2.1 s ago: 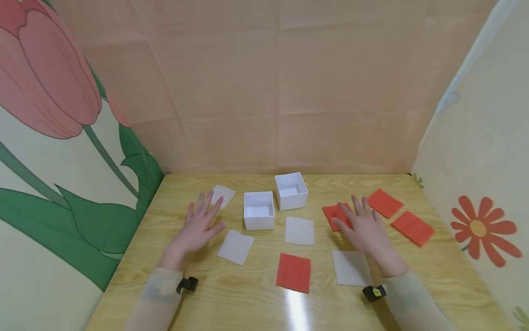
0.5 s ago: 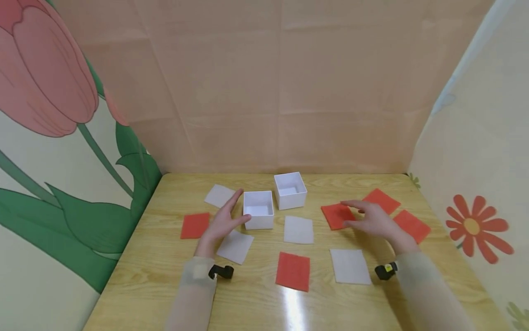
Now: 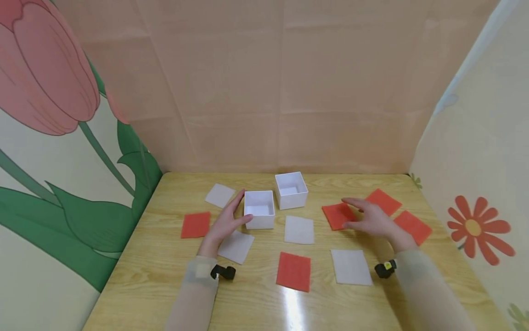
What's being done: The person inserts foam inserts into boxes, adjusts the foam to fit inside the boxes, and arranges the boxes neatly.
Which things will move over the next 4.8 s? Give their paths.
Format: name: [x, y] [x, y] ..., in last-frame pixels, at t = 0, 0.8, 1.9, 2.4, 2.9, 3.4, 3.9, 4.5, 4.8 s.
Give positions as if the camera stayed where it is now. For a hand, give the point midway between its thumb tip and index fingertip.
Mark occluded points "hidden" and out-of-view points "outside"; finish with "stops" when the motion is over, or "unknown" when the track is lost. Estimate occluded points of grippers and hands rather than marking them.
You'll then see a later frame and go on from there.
red foam square: [339, 216] [335, 214] [335, 214] [335, 213] [339, 203] [332, 188] [323, 190] [311, 193] [304, 197]
right hand: [352, 213] [349, 218] [346, 216] [347, 214] [352, 206] [341, 190] [334, 194] [324, 196] [317, 199]

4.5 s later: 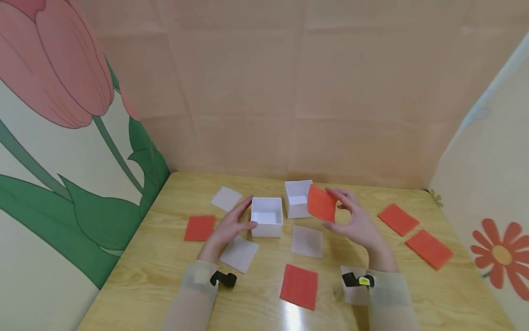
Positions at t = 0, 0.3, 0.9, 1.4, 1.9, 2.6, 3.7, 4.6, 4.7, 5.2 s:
red foam square: [322, 203] [314, 206] [289, 206] [281, 204] [275, 205] [270, 210] stops
right hand: [335, 206] [327, 209] [302, 207] [293, 204] [290, 206] [283, 210] [279, 210] [287, 205] [290, 207] [288, 210]

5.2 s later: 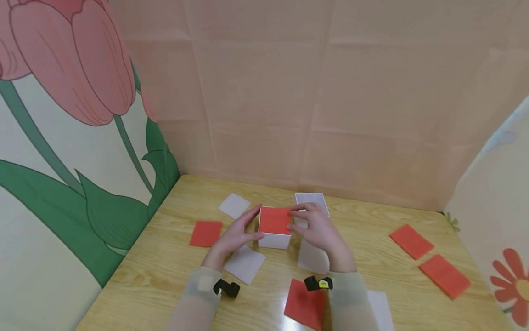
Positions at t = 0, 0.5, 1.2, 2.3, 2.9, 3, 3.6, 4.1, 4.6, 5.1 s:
right hand: [298, 222] [296, 223] [293, 226] [282, 224] [283, 224] [286, 223] [291, 225] [281, 223] stops

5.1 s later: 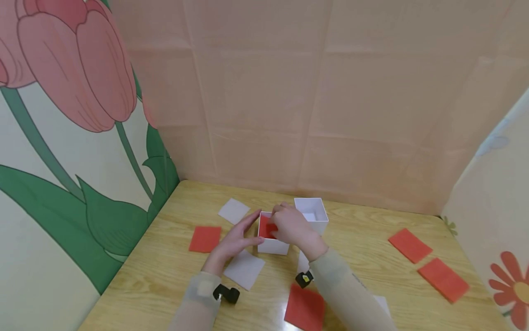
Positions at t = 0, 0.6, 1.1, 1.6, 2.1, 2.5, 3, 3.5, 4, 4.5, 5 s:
red foam square: [410, 246] [410, 246] [410, 246] [410, 246] [410, 246] [409, 242] [405, 240] [405, 240] [404, 241] [405, 244] [399, 244]
right hand: [280, 230] [281, 229] [300, 225] [351, 229] [407, 238] [422, 245] [420, 245] [420, 246] [419, 246] [418, 245] [411, 245]

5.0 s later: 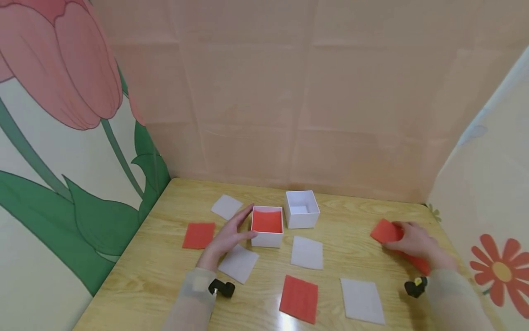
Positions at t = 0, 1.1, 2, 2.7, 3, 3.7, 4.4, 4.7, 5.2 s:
red foam square: [387, 233] [337, 221] [274, 219] [266, 216] stops
right hand: [399, 234] [346, 223] [285, 221] [278, 216] [277, 217] [276, 219] [287, 216] stops

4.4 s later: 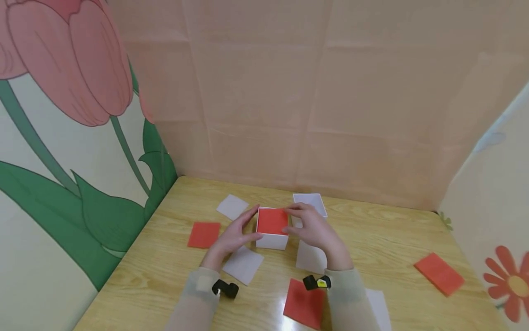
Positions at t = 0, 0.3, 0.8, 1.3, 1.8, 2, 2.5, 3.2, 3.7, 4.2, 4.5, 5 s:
right hand: [292, 220] [295, 221] [293, 222] [292, 223] [287, 223] [286, 224] [283, 223] [277, 222] [285, 223] [285, 226] [286, 225] [287, 216]

